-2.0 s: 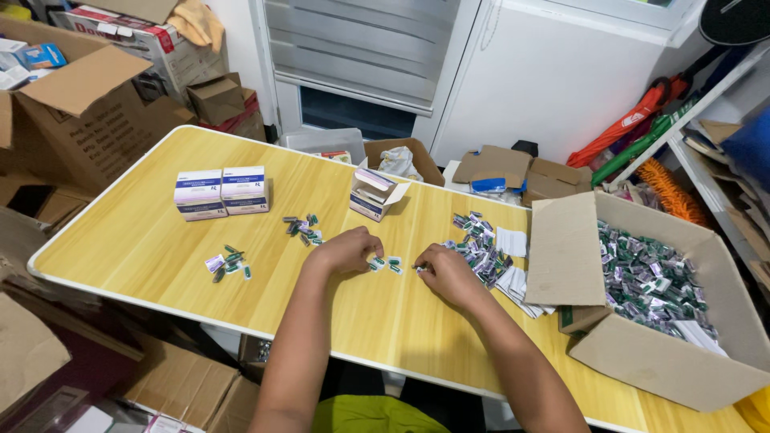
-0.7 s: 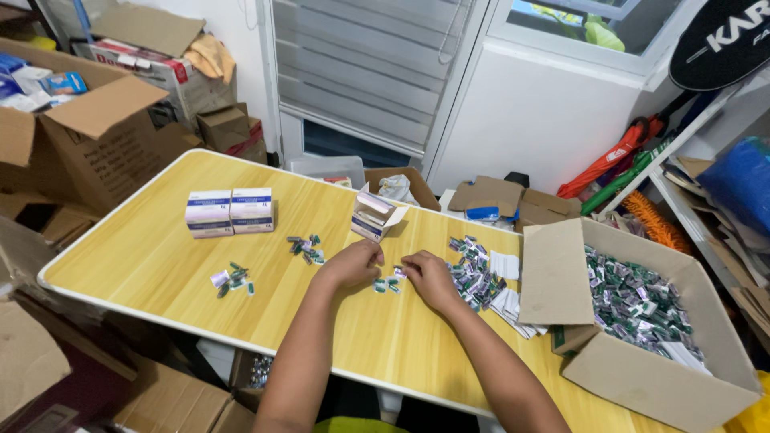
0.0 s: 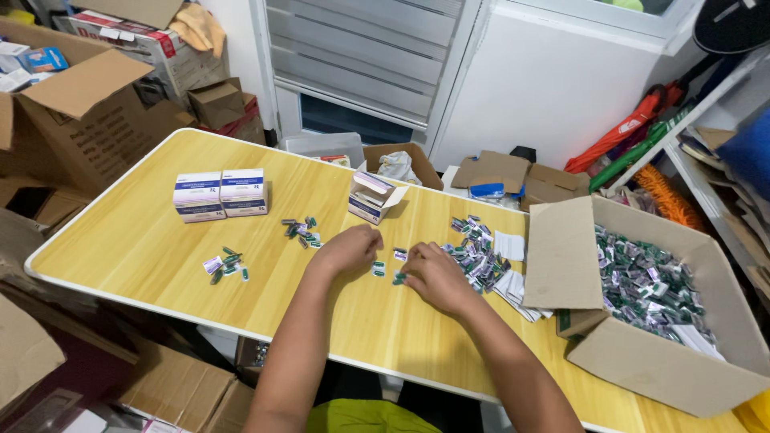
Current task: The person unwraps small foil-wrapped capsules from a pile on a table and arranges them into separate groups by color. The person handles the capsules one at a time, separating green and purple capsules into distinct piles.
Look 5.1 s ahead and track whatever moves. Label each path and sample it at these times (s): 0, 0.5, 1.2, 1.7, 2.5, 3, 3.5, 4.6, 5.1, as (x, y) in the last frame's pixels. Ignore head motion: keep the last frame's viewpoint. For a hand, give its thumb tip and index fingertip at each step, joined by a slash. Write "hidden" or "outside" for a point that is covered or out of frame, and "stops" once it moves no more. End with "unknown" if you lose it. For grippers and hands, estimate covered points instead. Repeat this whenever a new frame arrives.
green capsule packet with purple backing: hidden hidden hidden (434, 254) (431, 243) (421, 251) (413, 268) (409, 262) (397, 257)
left hand: (371, 249)/(377, 246) (378, 281)/(376, 262) (375, 247)/(383, 242) (373, 250)/(383, 242) (375, 250)/(383, 242) (373, 242)/(381, 234) (380, 242)/(382, 239) (400, 255)/(398, 251) (383, 256)/(382, 249)
right hand: (406, 284)/(405, 274) (417, 256)/(409, 249) (450, 251)/(451, 244) (435, 263)/(430, 253) (427, 253)/(434, 242) (429, 255)/(428, 251) (419, 275)/(420, 268) (413, 266)/(413, 264) (401, 261)/(401, 256)

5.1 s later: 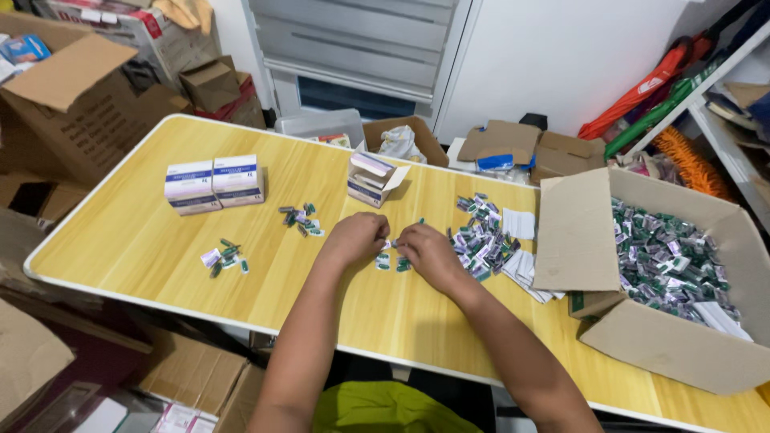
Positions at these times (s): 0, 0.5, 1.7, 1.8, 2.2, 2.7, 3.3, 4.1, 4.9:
purple foil capsule packet: (386, 244) (389, 249) (384, 244) (382, 242) (379, 249) (379, 249) (379, 249) (379, 249) (367, 254)
purple and green foil capsule packet: hidden hidden hidden hidden hidden hidden (419, 248) (382, 242) (384, 247)
left hand: (381, 243)/(381, 236) (385, 246)/(384, 244) (381, 227)/(379, 229) (379, 228)/(380, 229) (378, 227)/(378, 227) (378, 228)/(377, 227) (375, 229)/(375, 229) (355, 231)/(355, 226) (369, 258)/(367, 246)
right hand: (400, 248)/(400, 243) (399, 253)/(399, 245) (393, 268)/(393, 255) (380, 266)/(382, 257) (437, 221)/(429, 215) (442, 225)/(440, 217) (425, 251)/(422, 241) (381, 251)/(382, 240) (389, 251)/(388, 243)

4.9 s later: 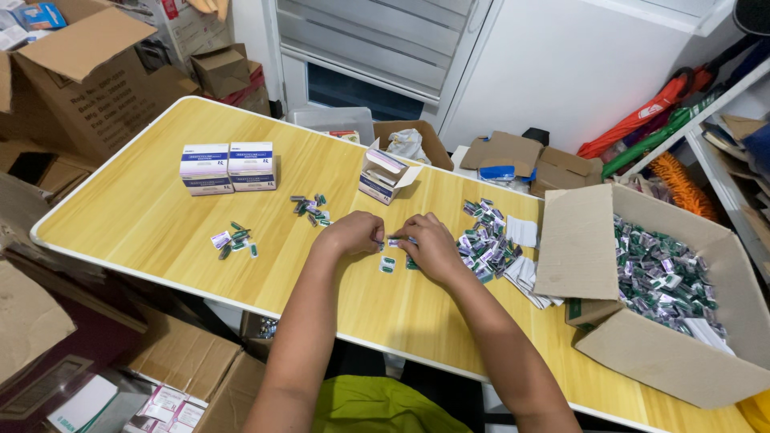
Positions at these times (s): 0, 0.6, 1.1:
purple foil capsule packet: (380, 245) (381, 243) (389, 231)
left hand: (376, 252)/(375, 240) (376, 248)/(375, 237) (384, 233)/(385, 228)
right hand: (399, 246)/(398, 238) (416, 246)/(420, 236) (418, 243)/(421, 237)

